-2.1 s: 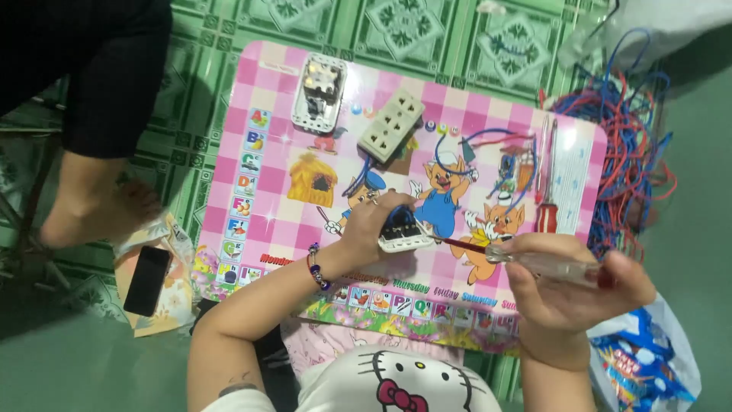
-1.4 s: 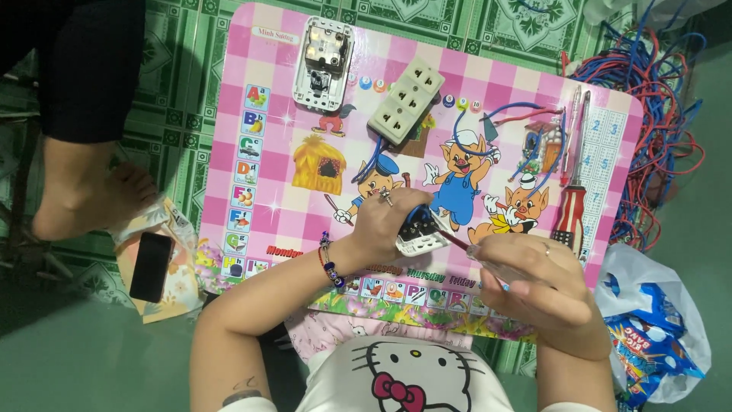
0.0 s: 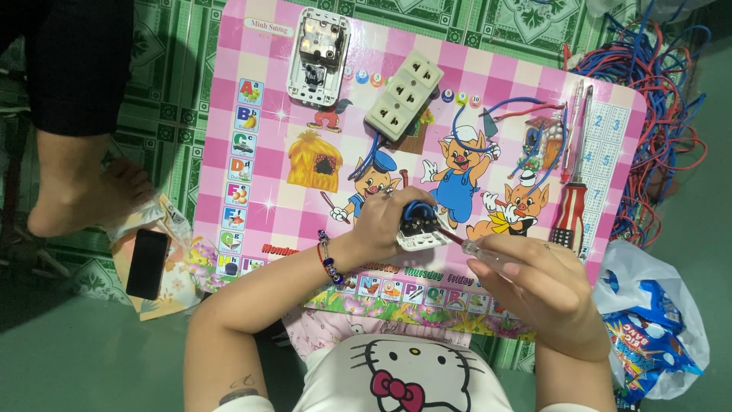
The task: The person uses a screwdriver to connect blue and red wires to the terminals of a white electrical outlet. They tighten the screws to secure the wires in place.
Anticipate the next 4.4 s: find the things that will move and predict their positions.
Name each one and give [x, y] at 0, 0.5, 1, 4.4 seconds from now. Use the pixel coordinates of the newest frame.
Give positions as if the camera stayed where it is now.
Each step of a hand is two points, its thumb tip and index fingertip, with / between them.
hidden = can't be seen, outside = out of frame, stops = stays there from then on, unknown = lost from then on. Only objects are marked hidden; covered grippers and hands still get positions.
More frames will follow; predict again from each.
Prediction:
clear-handled screwdriver with red shaft: [478, 251] [491, 252] [474, 251] [615, 344]
right hand: [479, 261]/[507, 268] [484, 264]/[534, 261] [470, 261]/[505, 268] [678, 302]/[683, 312]

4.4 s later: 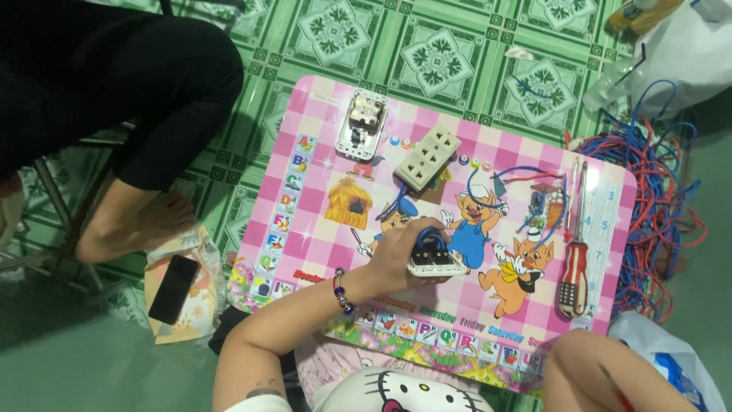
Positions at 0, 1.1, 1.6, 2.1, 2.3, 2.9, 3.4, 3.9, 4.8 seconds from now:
white outlet with blue wire loops: [435, 255] [428, 267] [429, 268] [429, 267] [429, 268] [428, 263] [428, 272] [427, 275] [426, 262]
clear-handled screwdriver with red shaft: [620, 395] [476, 280] [471, 285] [470, 280] [471, 277] [468, 285] [590, 365] [553, 340] [507, 283]
left hand: [452, 274]/[441, 225] [435, 265]/[439, 236] [440, 270]/[438, 239] [440, 267]/[438, 240] [439, 270]/[436, 240] [440, 267]/[434, 234] [440, 275]/[436, 243] [441, 282]/[435, 246] [436, 277]/[434, 235]
right hand: [676, 354]/[681, 363] [501, 326]/[498, 315] [493, 325]/[495, 319] [493, 316]/[497, 314] [476, 311]/[488, 297] [458, 300]/[481, 306] outside/[671, 410] [567, 385]/[589, 365] [518, 302]/[533, 286]

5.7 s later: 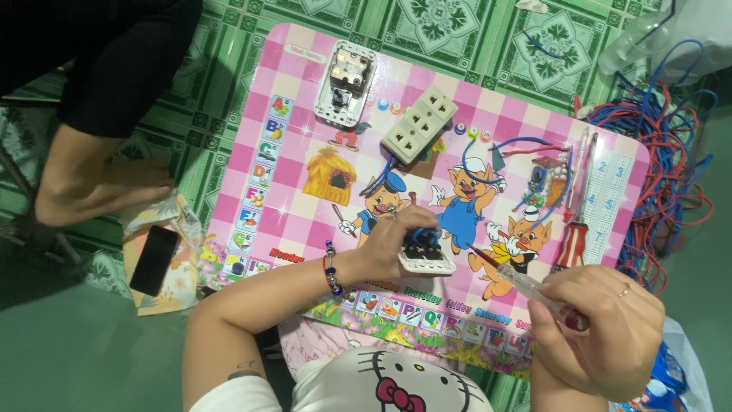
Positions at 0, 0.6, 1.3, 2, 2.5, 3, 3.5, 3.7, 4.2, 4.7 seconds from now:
clear-handled screwdriver with red shaft: [519, 280] [489, 287] [478, 287] [470, 281] [472, 284] [471, 280] [469, 278] [466, 279] [460, 275] [460, 275]
right hand: [529, 296]/[553, 290] [489, 298]/[513, 293] [465, 297]/[501, 294] [472, 293]/[485, 292] [481, 304]/[508, 321] [482, 302]/[484, 296] [474, 296]/[504, 296] [467, 290]/[498, 291] [463, 289]/[483, 296] [466, 296]/[487, 296]

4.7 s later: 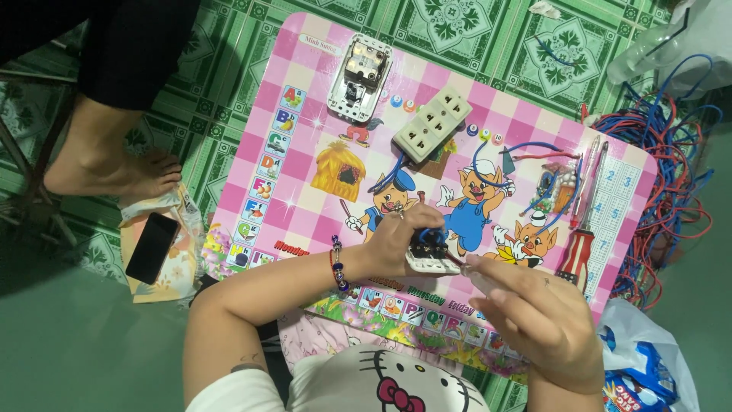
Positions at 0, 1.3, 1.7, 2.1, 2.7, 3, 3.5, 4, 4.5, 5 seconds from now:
clear-handled screwdriver with red shaft: [472, 272] [476, 276] [485, 278] [481, 278] [482, 274] [495, 269] [484, 274] stops
right hand: [477, 293]/[500, 293] [479, 284]/[517, 308] [499, 301]/[526, 306] [487, 291]/[520, 308] [482, 293]/[534, 309] [502, 295]/[543, 311] [500, 307]/[522, 313] [494, 305]/[526, 308] [491, 299]/[527, 306] [493, 295]/[529, 304]

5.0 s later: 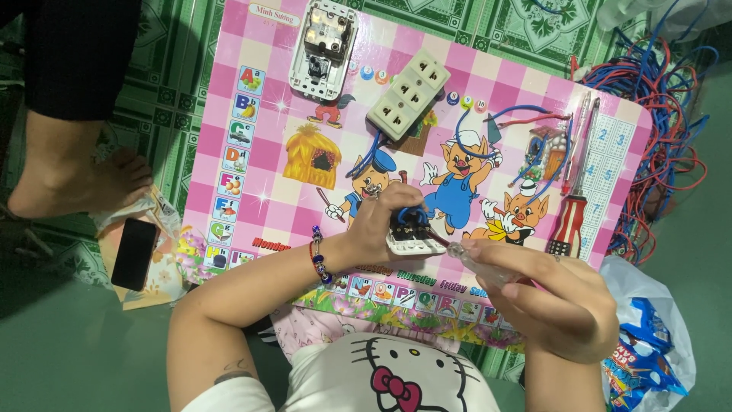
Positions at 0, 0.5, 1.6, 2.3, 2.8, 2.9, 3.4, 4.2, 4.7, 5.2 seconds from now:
white outlet with blue wire loops: [413, 231] [412, 231] [413, 236] [414, 232] [415, 237] [414, 234] [420, 247] [418, 215] stops
clear-handled screwdriver with red shaft: [464, 256] [460, 256] [456, 266] [452, 266] [465, 264] [462, 268] [531, 242] [481, 179] [493, 177] [442, 213]
left hand: [429, 245]/[418, 201] [428, 247]/[416, 201] [431, 248]/[419, 205] [431, 250]/[416, 200] [433, 249]/[420, 205] [429, 244]/[418, 203] [426, 235]/[433, 222] [431, 281]/[453, 212] [373, 156]/[368, 130] [386, 164]/[388, 157]
right hand: [476, 282]/[512, 292] [466, 279]/[489, 283] [441, 292]/[475, 286] [450, 290]/[461, 277] [459, 299]/[462, 278] [467, 305]/[462, 293] [553, 252]/[594, 259] [480, 188]/[476, 168] [481, 187]/[477, 190] [436, 226]/[430, 233]

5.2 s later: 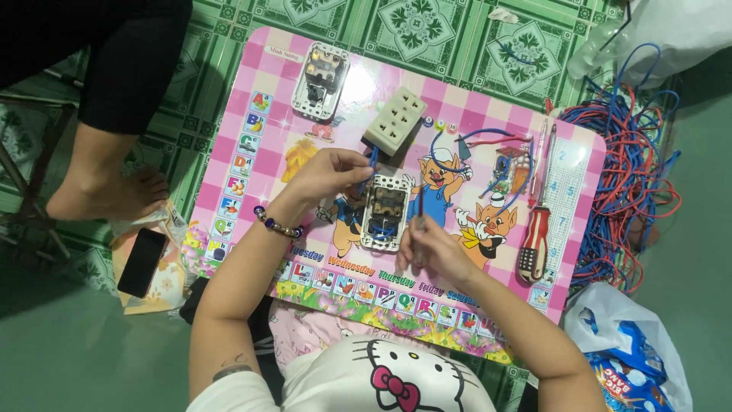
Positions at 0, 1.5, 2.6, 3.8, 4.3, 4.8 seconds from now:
white outlet with blue wire loops: [387, 213] [387, 213] [387, 213] [404, 223] stops
clear-handled screwdriver with red shaft: [420, 217] [463, 192] [458, 205] [453, 210] stops
beige three-socket strip with blue leads: [395, 121] [302, 124] [337, 150] [360, 146] [352, 145] [349, 141]
left hand: [370, 174]/[372, 169] [354, 188]/[346, 183] [391, 193]/[392, 197] [378, 208]/[381, 203] [407, 199]/[400, 196] [392, 217]/[388, 204]
right hand: [415, 229]/[409, 236] [453, 196]/[453, 208] [446, 205]/[444, 214] [420, 227]/[440, 230] stops

